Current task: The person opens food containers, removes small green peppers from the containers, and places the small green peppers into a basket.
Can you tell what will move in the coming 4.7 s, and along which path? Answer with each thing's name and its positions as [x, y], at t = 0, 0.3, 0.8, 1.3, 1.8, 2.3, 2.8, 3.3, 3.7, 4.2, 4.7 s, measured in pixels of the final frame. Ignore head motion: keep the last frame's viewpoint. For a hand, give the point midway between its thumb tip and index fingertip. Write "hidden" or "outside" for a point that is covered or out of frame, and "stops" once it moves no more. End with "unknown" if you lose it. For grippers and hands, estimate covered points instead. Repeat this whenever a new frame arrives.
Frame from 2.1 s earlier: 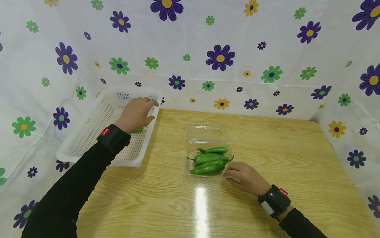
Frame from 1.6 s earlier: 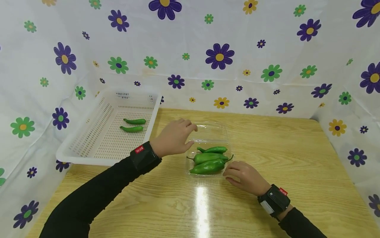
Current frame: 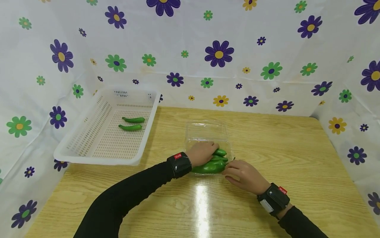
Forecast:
small curved green pepper: [218, 152] [218, 154] [216, 152] [209, 144] [167, 109] [123, 99] [112, 110] [114, 117] [116, 120] [116, 123] [111, 127]
left hand: [208, 150] [209, 152] [207, 150] [200, 144] [165, 112] [122, 103] [110, 116] [111, 123] [112, 124] [112, 126] [115, 112]

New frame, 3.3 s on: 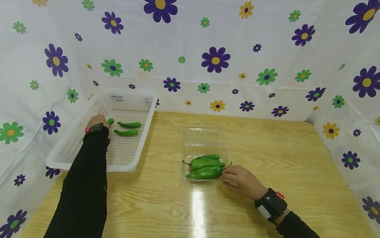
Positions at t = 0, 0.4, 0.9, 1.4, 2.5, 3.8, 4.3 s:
small curved green pepper: [109, 122] [113, 124] [111, 130] [104, 140] stops
left hand: [106, 128] [107, 129] [107, 130] [110, 117] [193, 152] [206, 170] [206, 171]

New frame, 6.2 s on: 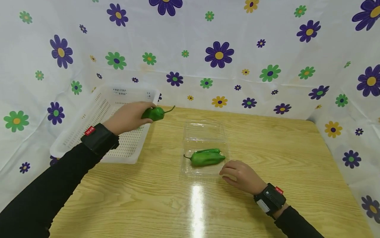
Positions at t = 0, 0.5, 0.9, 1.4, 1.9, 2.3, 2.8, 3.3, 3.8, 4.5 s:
large tapered green pepper: [150, 114] [126, 114] [122, 121] [125, 130] [127, 132] [127, 132] [125, 134] stops
left hand: [151, 116] [128, 117] [124, 123] [128, 130] [129, 132] [130, 132] [129, 131] [134, 123] [152, 115] [191, 134]

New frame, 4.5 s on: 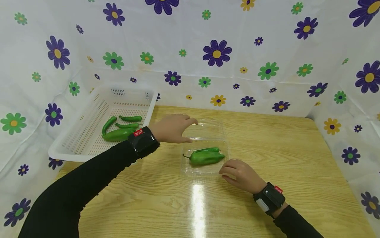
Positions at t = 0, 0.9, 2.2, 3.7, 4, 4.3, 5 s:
large plump green pepper: [205, 158] [212, 159] [213, 161] [210, 161] [210, 161] [211, 155] [188, 130]
left hand: [189, 133] [209, 156] [208, 157] [203, 159] [204, 158] [204, 154] [182, 131]

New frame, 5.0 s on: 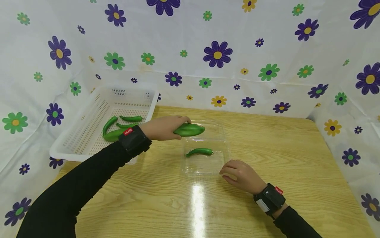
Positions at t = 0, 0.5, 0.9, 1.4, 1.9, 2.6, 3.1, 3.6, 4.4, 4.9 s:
large plump green pepper: [188, 130] [149, 120] [127, 127] [122, 137] [119, 142] [122, 145] stops
left hand: [181, 131] [145, 123] [125, 129] [120, 138] [118, 143] [121, 145] [121, 146] [122, 145] [128, 136] [159, 127]

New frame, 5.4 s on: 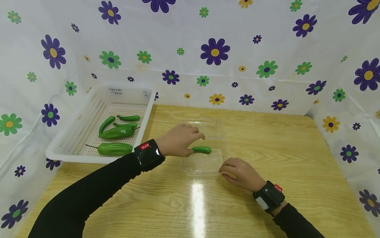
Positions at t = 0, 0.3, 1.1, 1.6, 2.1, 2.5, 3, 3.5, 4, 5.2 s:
small slender green pepper: [199, 149] [199, 149] [202, 157] [204, 161] [204, 161] [206, 160] [204, 145] [178, 119] [141, 91] [134, 100]
left hand: [192, 143] [195, 148] [199, 153] [200, 158] [198, 160] [200, 158] [197, 145] [174, 121] [142, 95] [133, 102]

